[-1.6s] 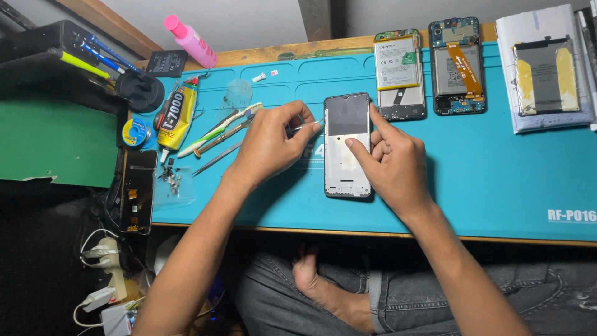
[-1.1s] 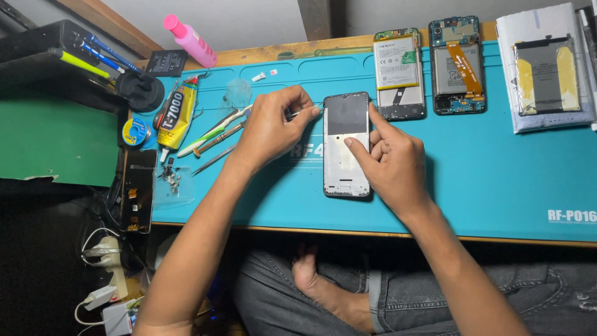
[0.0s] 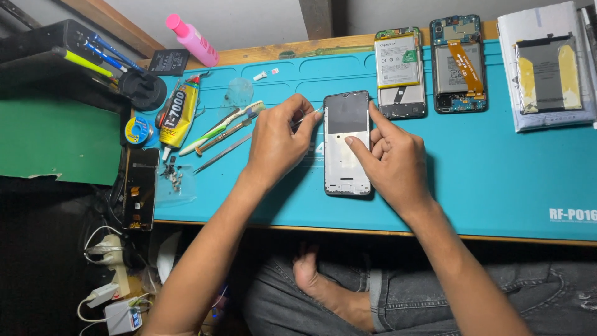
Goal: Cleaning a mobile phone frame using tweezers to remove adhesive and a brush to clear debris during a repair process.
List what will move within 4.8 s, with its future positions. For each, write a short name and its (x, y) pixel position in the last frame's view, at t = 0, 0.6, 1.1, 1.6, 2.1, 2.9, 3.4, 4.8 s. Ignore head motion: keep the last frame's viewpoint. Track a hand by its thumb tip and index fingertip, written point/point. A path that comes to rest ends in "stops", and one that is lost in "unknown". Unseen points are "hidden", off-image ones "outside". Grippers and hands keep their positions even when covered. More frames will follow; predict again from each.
silver and black phone frame: (347, 143) (346, 143) (346, 144) (345, 144) (347, 143) (391, 207) (378, 219) (356, 181)
curved metal tweezers: (299, 121) (298, 123) (300, 121) (300, 116) (297, 128) (290, 157) (298, 172) (292, 166)
left hand: (316, 116)/(311, 122) (314, 115)/(310, 122) (314, 112)/(311, 119) (315, 107)/(311, 116) (315, 121)/(309, 128) (310, 163)/(311, 149) (312, 177)/(329, 177) (306, 156)/(302, 162)
right hand: (352, 139)/(372, 105) (352, 139)/(369, 105) (352, 139)/(370, 104) (351, 139)/(369, 105) (352, 139)/(370, 104) (393, 190)/(364, 167) (388, 224)/(322, 214) (360, 173)/(374, 130)

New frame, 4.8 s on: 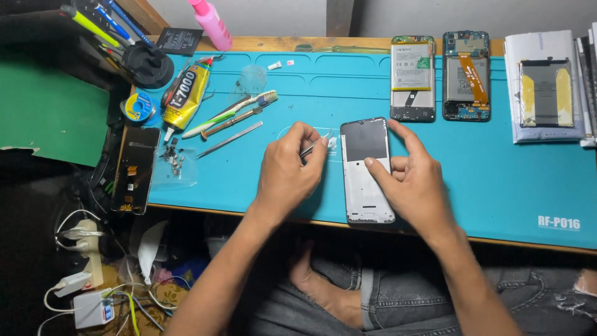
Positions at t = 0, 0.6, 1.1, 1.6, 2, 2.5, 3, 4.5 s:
curved metal tweezers: (308, 150) (323, 136) (318, 141) (324, 124) (320, 114) (314, 124) (320, 139) (310, 133)
left hand: (323, 142)/(318, 148) (332, 133)/(329, 139) (330, 140)/(325, 144) (337, 125)/(333, 126) (332, 118)/(329, 121) (326, 129)/(321, 131) (328, 136)/(326, 140) (318, 131)/(315, 133)

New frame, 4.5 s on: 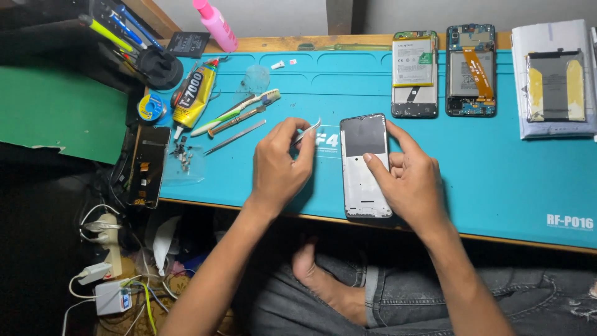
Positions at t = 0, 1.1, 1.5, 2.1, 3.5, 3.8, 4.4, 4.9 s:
silver and black phone frame: (366, 166) (412, 155) (416, 164) (416, 164) (436, 181) (438, 169) (440, 171) (445, 169)
curved metal tweezers: (304, 134) (264, 159) stops
green and white toothbrush: (234, 113) (213, 107) (302, 163) (377, 166) (358, 199) (342, 236) (347, 225) (340, 213)
left hand: (313, 132)/(311, 134) (199, 97)/(220, 106) (299, 170)/(315, 140) (365, 174)/(378, 158) (346, 210)/(363, 200) (335, 247)/(342, 230) (340, 244)/(352, 220) (334, 227)/(345, 203)
right hand: (370, 157)/(383, 122) (490, 140)/(445, 92) (482, 133)/(449, 89) (460, 138)/(460, 101) (539, 174)/(432, 125) (514, 175)/(470, 104) (516, 174)/(476, 104) (526, 178)/(485, 103)

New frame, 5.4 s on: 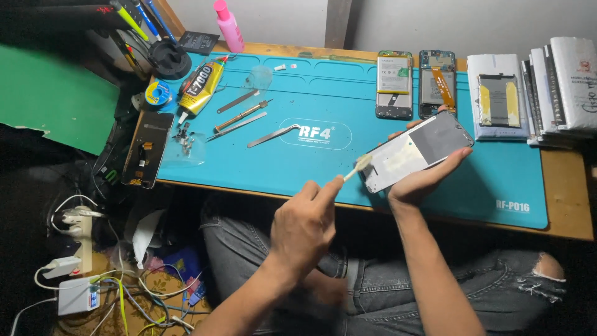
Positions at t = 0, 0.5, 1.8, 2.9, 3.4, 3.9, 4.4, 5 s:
green and white toothbrush: (341, 182) (346, 180) (341, 195) (387, 136) (369, 143) (387, 153) (377, 161) (345, 187)
left hand: (330, 202)/(342, 180) (332, 199)/(346, 180) (333, 208)/(344, 200) (375, 149)/(387, 134) (356, 163)/(368, 141) (368, 168)/(390, 151) (360, 175)/(383, 155) (331, 199)/(352, 184)
right hand: (470, 153)/(443, 108) (470, 153)/(441, 108) (469, 156)/(442, 113) (447, 149)/(412, 128) (464, 154)/(435, 115) (466, 163)/(428, 120) (469, 163)/(444, 124) (474, 163)/(450, 125)

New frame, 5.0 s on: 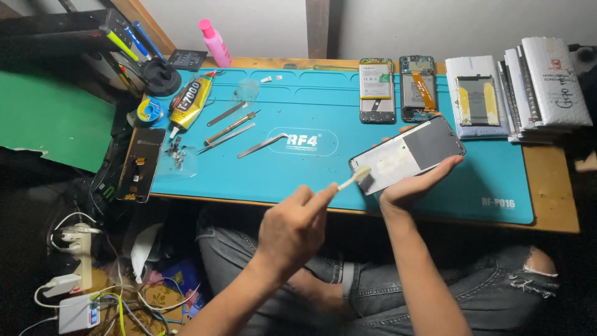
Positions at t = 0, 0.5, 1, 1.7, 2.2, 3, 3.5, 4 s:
silver and black phone frame: (407, 156) (403, 153) (400, 155) (398, 154) (410, 158) (412, 156) (402, 157) (392, 154)
green and white toothbrush: (334, 190) (343, 168) (345, 167) (381, 133) (331, 170) (325, 174) (238, 131) (223, 127)
left hand: (321, 203)/(340, 187) (326, 183)/(347, 163) (328, 185)/(348, 163) (371, 148)/(384, 131) (321, 184)/(336, 166) (312, 191)/(328, 170) (232, 140)/(234, 126) (274, 145)/(273, 139)
right hand: (458, 160)/(435, 124) (454, 153)/(426, 118) (447, 157)/(422, 129) (441, 143)/(414, 122) (462, 167)/(446, 129) (466, 164)/(423, 130) (454, 147)/(411, 122) (439, 140)/(402, 108)

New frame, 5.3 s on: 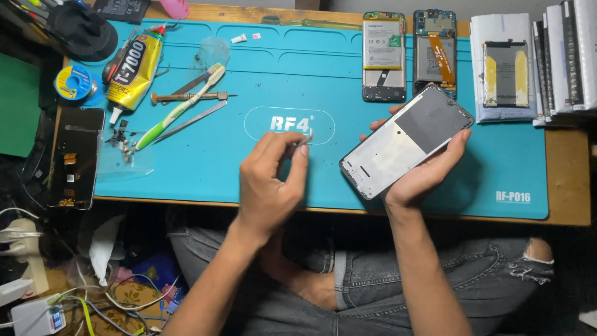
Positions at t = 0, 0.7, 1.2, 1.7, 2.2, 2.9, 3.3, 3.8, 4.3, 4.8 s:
curved metal tweezers: (294, 147) (317, 167) (321, 186) (325, 191) (331, 191) (329, 198) (329, 198) (328, 194) stops
left hand: (303, 151)/(306, 140) (321, 158)/(332, 167) (326, 177)/(325, 177) (331, 179)/(333, 175) (336, 186)/(348, 176) (334, 191)/(348, 182) (335, 194)/(347, 182) (333, 190)/(345, 183) stops
right hand: (467, 135)/(418, 97) (475, 132)/(418, 108) (477, 126)/(433, 100) (478, 131)/(417, 106) (474, 119)/(409, 102) (469, 114)/(405, 101) (470, 114)/(406, 100) (467, 112)/(404, 100) stops

